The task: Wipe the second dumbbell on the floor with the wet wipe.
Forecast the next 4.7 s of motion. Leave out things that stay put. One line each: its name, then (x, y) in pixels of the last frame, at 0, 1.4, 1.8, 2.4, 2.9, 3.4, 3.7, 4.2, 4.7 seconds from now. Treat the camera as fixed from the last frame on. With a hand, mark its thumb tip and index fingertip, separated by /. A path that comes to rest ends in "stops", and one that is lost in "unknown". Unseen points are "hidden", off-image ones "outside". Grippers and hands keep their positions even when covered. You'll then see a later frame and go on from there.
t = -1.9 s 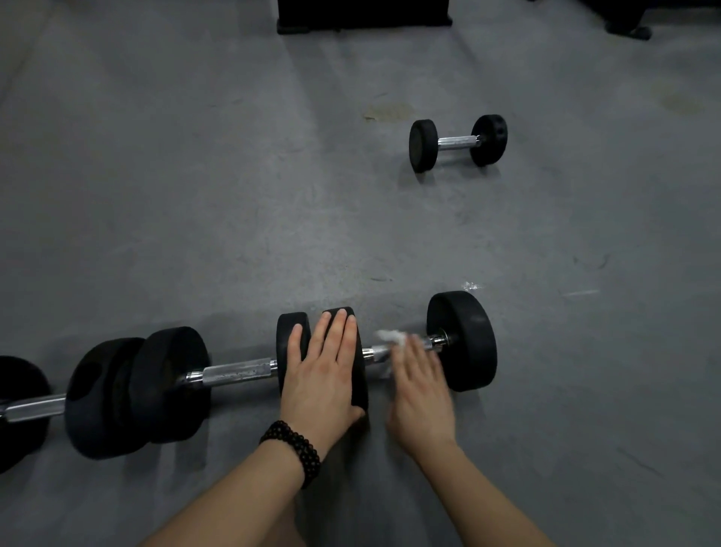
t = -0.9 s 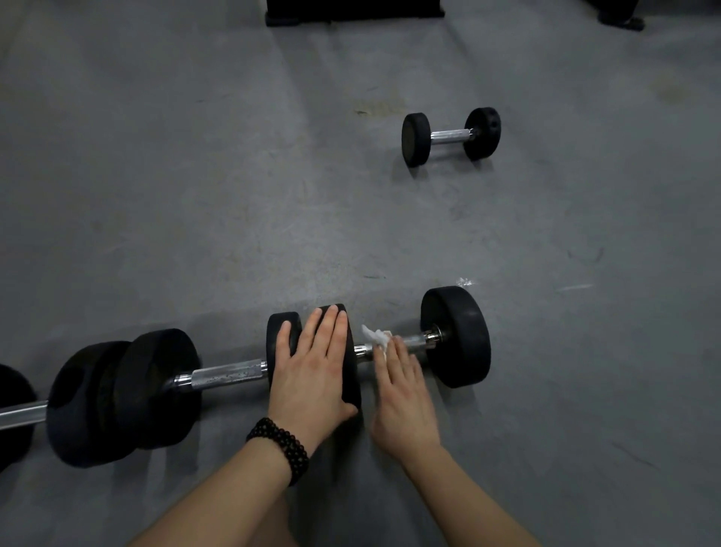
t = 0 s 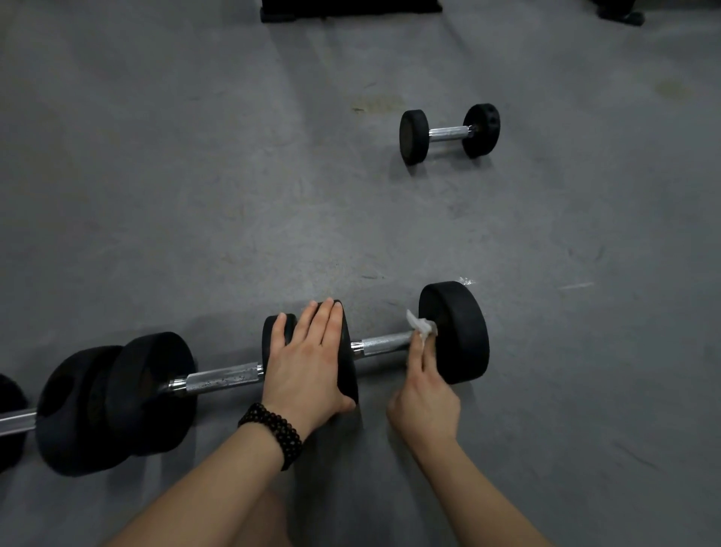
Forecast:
white wet wipe: (421, 325) (389, 312) (403, 300) (394, 301) (374, 305) (409, 295) (407, 290) (380, 288) (403, 279)
black dumbbell with chrome handle: (393, 342) (389, 321) (388, 314) (386, 315) (386, 313) (385, 309) (385, 306) (380, 298) (380, 293)
left hand: (361, 396)/(334, 294) (353, 358)/(329, 283) (350, 343)/(330, 276) (353, 373)/(327, 277) (348, 376)/(326, 281) (348, 366)/(329, 280) (344, 361)/(327, 287) (355, 364)/(324, 273) (343, 360)/(322, 265)
right hand: (404, 394)/(420, 331) (371, 380)/(392, 317) (389, 368)/(402, 307) (377, 371)/(398, 313) (358, 373)/(376, 313) (395, 364)/(412, 303) (389, 355)/(405, 296) (354, 350)/(383, 289) (385, 348)/(401, 289)

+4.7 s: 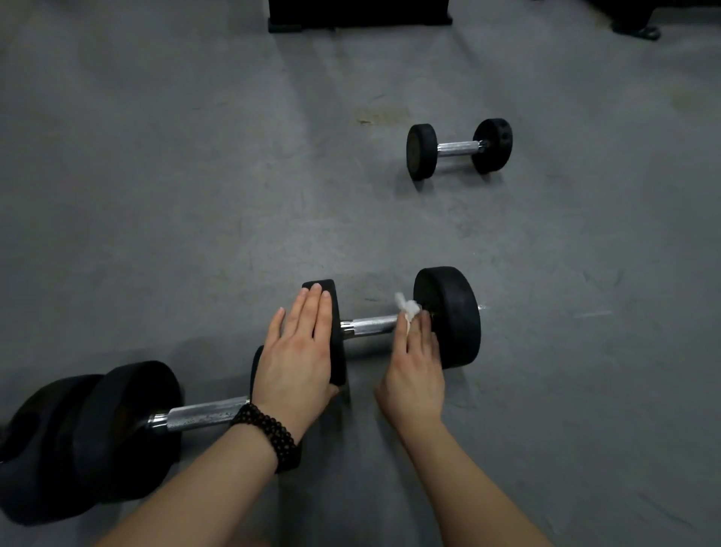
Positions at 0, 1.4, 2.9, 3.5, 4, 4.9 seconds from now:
white wet wipe: (408, 307) (396, 282) (356, 291) (370, 285) (346, 280) (351, 274)
black dumbbell with chrome handle: (382, 325) (376, 299) (375, 297) (379, 297) (375, 284) (373, 281)
left hand: (340, 398)/(320, 293) (339, 355)/(322, 269) (340, 354)/(323, 266) (332, 364)/(319, 292) (326, 347)/(318, 261) (319, 341)/(315, 256)
right hand: (387, 381)/(406, 317) (385, 347)/(397, 284) (342, 355)/(361, 293) (342, 344)/(366, 286) (335, 336)/(351, 275) (334, 335)/(354, 276)

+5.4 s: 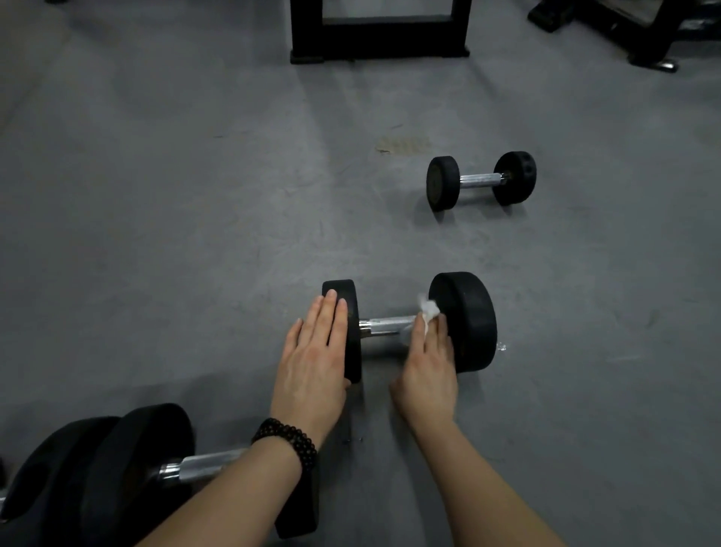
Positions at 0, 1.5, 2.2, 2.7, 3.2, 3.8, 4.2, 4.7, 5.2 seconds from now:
white wet wipe: (427, 310) (392, 281) (391, 275) (388, 272) (396, 273) (414, 265) (412, 264) (416, 261) (368, 268)
black dumbbell with chrome handle: (400, 326) (392, 295) (387, 285) (390, 279) (390, 274) (393, 274) (387, 267) stops
left hand: (348, 388)/(338, 300) (351, 341)/(337, 246) (346, 330)/(335, 239) (351, 325)/(339, 230) (354, 319)/(343, 223) (350, 342)/(333, 250) (353, 305)/(338, 223) (347, 322)/(333, 239) (351, 314)/(343, 240)
right hand: (406, 377)/(421, 317) (391, 342)/(397, 284) (394, 336)/(388, 275) (390, 335)/(393, 279) (377, 340)/(390, 287) (388, 321)/(410, 281) (387, 326)/(411, 276) (388, 315)/(406, 276) (358, 334)/(368, 281)

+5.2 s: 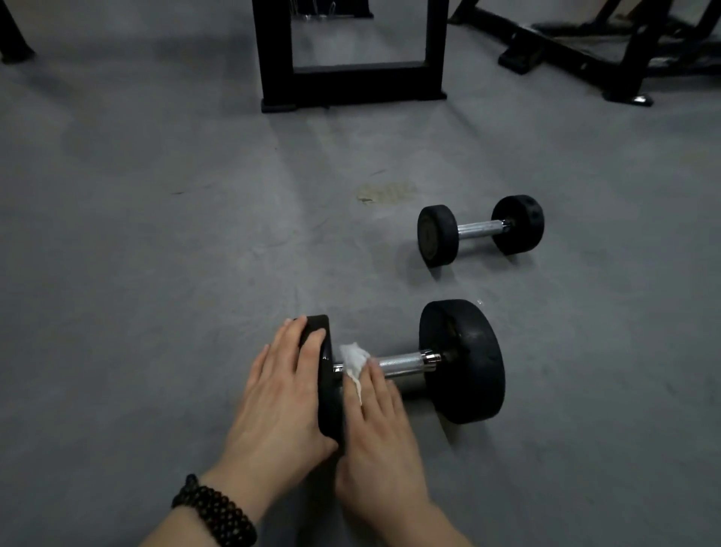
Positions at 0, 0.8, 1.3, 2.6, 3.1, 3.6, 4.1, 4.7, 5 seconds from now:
white wet wipe: (355, 360) (405, 334) (407, 314) (339, 296) (399, 287) (389, 279) (376, 253) (337, 256) (383, 244)
black dumbbell with chrome handle: (384, 365) (383, 357) (378, 332) (369, 303) (370, 300) (368, 292) (361, 270) (362, 268) (362, 263)
left hand: (335, 439)/(318, 332) (330, 439)/(319, 323) (335, 396)/(314, 282) (335, 357)/(307, 258) (331, 350)/(308, 256) (327, 358)/(321, 264) (325, 321)/(317, 221) (325, 311)/(317, 215) (327, 317)/(312, 221)
right hand: (347, 461)/(357, 377) (389, 416)/(403, 343) (376, 393)/(401, 324) (334, 362)/(343, 293) (365, 359)/(391, 298) (380, 343)/(388, 280) (361, 311)/(372, 254) (337, 316)/(341, 257) (369, 304)/(381, 248)

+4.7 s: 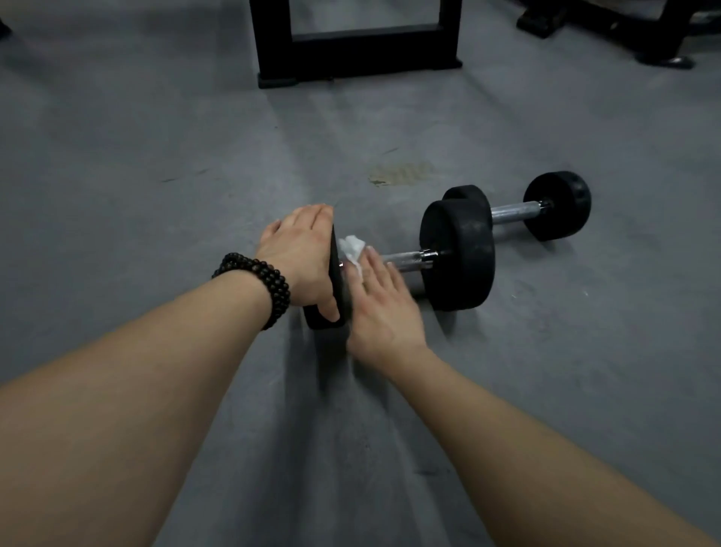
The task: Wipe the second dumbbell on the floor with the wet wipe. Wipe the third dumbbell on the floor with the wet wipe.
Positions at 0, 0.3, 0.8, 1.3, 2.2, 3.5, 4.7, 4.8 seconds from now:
white wet wipe: (353, 249) (406, 234) (379, 213) (342, 230) (357, 211) (354, 203) hidden hidden
black dumbbell with chrome handle: (385, 264) (385, 259) (374, 234) (375, 237) (373, 221) stops
left hand: (342, 316)/(328, 201) (343, 323)/(323, 208) (339, 291)/(315, 184) (331, 285)/(321, 184) (335, 276)/(316, 170) (184, 367)/(154, 269) unknown
right hand: (354, 319)/(357, 250) (391, 304)/(404, 238) (364, 283)/(376, 215) (342, 306)/(342, 233) (341, 281)/(356, 213) (351, 272)/(352, 206) unknown

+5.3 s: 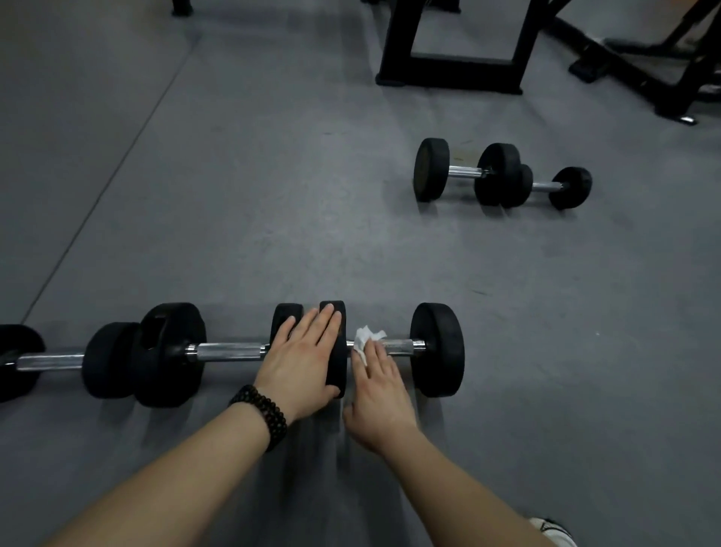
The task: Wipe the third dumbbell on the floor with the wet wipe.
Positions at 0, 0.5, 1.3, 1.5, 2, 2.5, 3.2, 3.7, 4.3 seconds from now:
right hand: (347, 397)/(356, 340) (345, 384)/(355, 326) (346, 385)/(357, 330) (359, 382)/(377, 326) (350, 386)/(358, 332) (371, 388)/(385, 332) (383, 379)/(397, 330) (345, 391)/(356, 332) (356, 382)/(365, 326)

